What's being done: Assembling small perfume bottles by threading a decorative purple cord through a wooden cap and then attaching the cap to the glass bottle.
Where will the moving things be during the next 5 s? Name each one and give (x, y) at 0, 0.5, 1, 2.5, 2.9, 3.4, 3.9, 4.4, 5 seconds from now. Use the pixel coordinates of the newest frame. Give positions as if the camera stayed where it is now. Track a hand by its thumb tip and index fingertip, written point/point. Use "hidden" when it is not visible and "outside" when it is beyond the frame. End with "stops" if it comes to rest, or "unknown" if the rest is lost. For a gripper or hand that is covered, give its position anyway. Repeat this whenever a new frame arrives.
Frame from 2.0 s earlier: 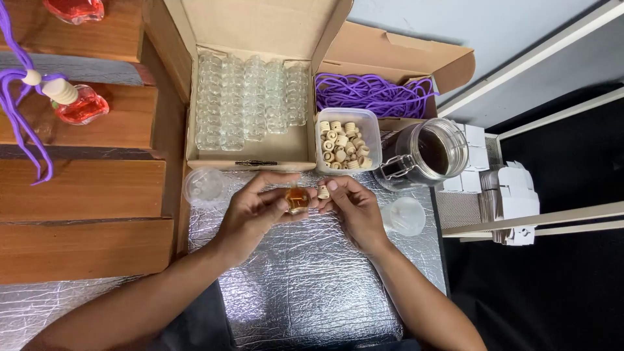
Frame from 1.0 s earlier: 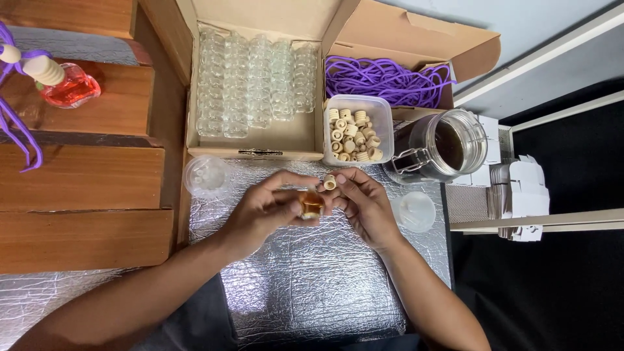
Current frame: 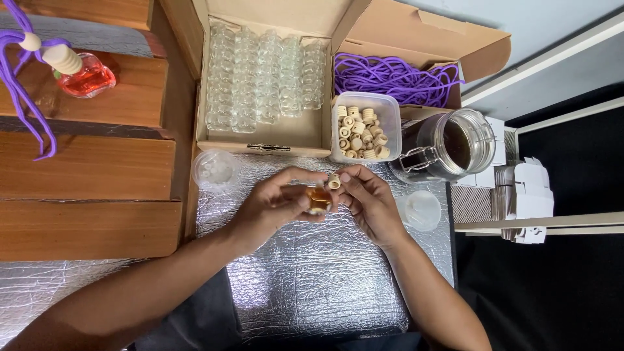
small glass bottle of amber perfume: (318, 200) (308, 180) (317, 192) (327, 235) (323, 280) (310, 189) (313, 200) (316, 208) (320, 281)
small wooden cap: (333, 182) (333, 182) (334, 182) (333, 182) (325, 185) (330, 198) hidden hidden (329, 199)
left hand: (312, 201)/(327, 174) (299, 185)/(311, 156) (310, 198)/(325, 169) (323, 229)/(343, 213) (319, 274)/(345, 267) (302, 188)/(316, 163) (307, 201)/(325, 175) (307, 213)/(320, 190) (313, 273)/(338, 267)
right hand: (344, 177)/(334, 177) (344, 177)/(334, 177) (344, 175)/(334, 176) (344, 174)/(333, 175) (330, 195)/(330, 182) (331, 215)/(328, 195) (367, 222)/(356, 212) (381, 75)/(376, 80) (357, 61)/(364, 57)

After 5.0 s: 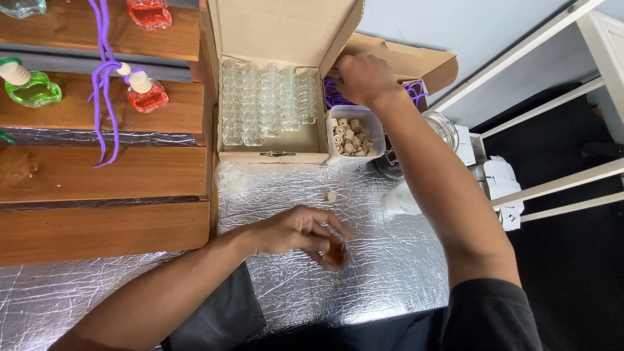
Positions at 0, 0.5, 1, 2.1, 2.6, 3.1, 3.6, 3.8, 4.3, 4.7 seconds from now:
small glass bottle of amber perfume: (335, 254) (332, 255) (330, 270) (332, 262) (333, 227) (335, 225) (336, 237) (330, 197) (334, 216) (335, 218)
purple cord: hidden (354, 123) (347, 175) (336, 234) (344, 250) (348, 255) stops
left hand: (329, 249)/(349, 240) (331, 251)/(349, 242) (329, 265)/(350, 259) (332, 254)/(350, 250) (334, 222)/(346, 217) (335, 223)/(351, 209) (335, 233)/(352, 225) (323, 196)/(336, 180) (328, 214)/(344, 199) (327, 215)/(342, 201)
right hand: (344, 82)/(349, 79) (369, 149)/(368, 146) (354, 226)/(347, 223) (329, 198)/(331, 187) (333, 219)/(341, 223) (347, 187)/(339, 179) (358, 184)/(336, 171) (348, 184)/(331, 168) (342, 181)/(331, 174) (347, 178)/(340, 176)

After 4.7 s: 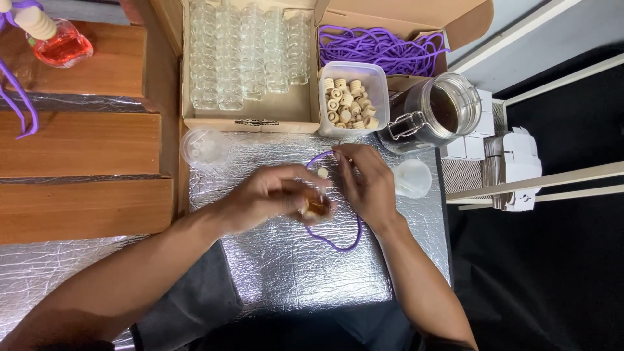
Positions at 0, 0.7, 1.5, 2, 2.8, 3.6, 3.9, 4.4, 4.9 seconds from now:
small glass bottle of amber perfume: (316, 207) (301, 160) (298, 157) (293, 151) stops
small wooden cap: (323, 173) (323, 173) (323, 173) (323, 173) (318, 173) (315, 186) (316, 181) (315, 175) (315, 174)
purple cord: (334, 248) (331, 247) (331, 247) (333, 250) (332, 252) (328, 255) stops
left hand: (307, 204)/(326, 186) (292, 163)/(306, 136) (299, 167)/(302, 137) (287, 157)/(299, 142) (298, 174)/(306, 169) (307, 190)/(319, 175) (307, 186)/(318, 171) (308, 180)/(317, 163) (305, 178)/(313, 163)
right hand: (338, 154)/(330, 152) (343, 155)/(338, 148) (340, 156)/(333, 151) (343, 162)/(335, 157) (323, 182)/(323, 156) (323, 184)/(317, 160) (324, 181)/(318, 158) (328, 176)/(324, 165) (324, 179)/(319, 166)

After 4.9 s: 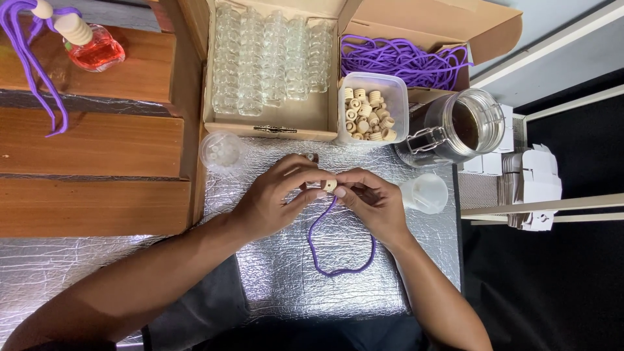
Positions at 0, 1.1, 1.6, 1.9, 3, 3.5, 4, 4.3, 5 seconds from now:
left hand: (319, 189)/(328, 174) (320, 190)/(324, 172) (324, 197)/(325, 180) (322, 193)/(321, 175) (310, 180)/(323, 170) (320, 187)/(328, 173) (324, 198)/(327, 182) (325, 201)/(327, 184) (322, 203)/(325, 188)

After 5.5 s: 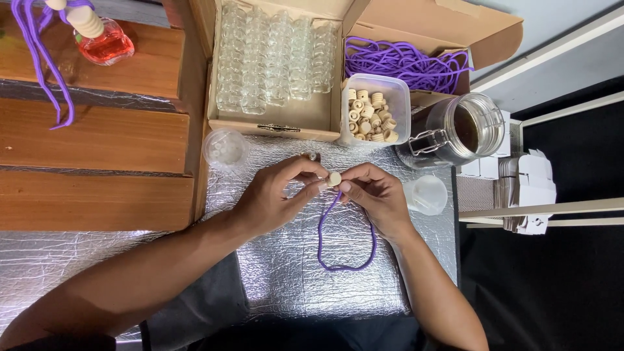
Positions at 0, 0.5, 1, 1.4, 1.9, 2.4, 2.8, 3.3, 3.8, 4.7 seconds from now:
small wooden cap: (333, 179) (331, 186) (338, 187) (338, 187) (340, 184) (345, 180) (351, 178) (344, 183) (347, 178) (356, 173)
purple cord: (341, 267) (341, 266) (335, 257) (335, 250) (334, 245) (337, 226) (347, 213) (344, 213) (360, 187) (369, 179)
left hand: (322, 187)/(326, 175) (321, 188)/(322, 183) (313, 179)/(315, 176) (311, 177)/(315, 173) (320, 189)/(332, 178) (316, 198)/(335, 174) (315, 210)/(339, 174) (324, 191)/(337, 179) (323, 199)/(338, 171) (327, 213)/(345, 170)
right hand: (340, 185)/(338, 178) (326, 201)/(334, 173) (334, 192)/(335, 173) (334, 194)/(335, 175) (338, 190)/(339, 171) (343, 184)/(344, 165) (348, 183)/(350, 165) (340, 187)/(341, 167) (347, 182)/(350, 165) (352, 178)/(358, 163)

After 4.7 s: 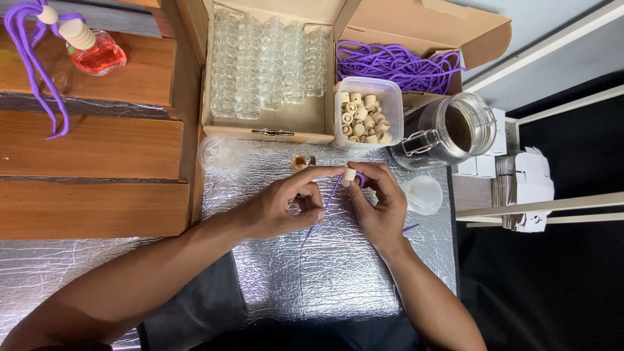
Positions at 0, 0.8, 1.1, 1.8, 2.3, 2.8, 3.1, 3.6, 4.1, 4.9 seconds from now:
small wooden cap: (349, 175) (344, 181) (334, 188) (339, 183) (342, 182) (326, 198) (325, 197) (325, 193) (327, 196) (300, 149)
purple cord: (362, 180) (354, 184) (345, 193) (349, 185) (353, 184) (338, 200) (338, 199) (335, 196) (334, 210) (307, 155)
left hand: (321, 215)/(338, 172) (321, 207)/(333, 174) (320, 197)/(326, 186) (319, 194)/(332, 177) (318, 196)/(333, 174) (318, 190)/(325, 178) (321, 195)/(329, 177) (322, 194)/(332, 185) (323, 201)/(335, 186) (299, 152)/(298, 140)
right hand: (346, 180)/(351, 164) (340, 186)/(346, 170) (330, 193)/(334, 177) (338, 188)/(341, 173) (341, 186)/(344, 171) (323, 200)/(328, 186) (320, 205)/(331, 179) (348, 183)/(311, 181) (337, 190)/(311, 208) (299, 256)/(274, 269)

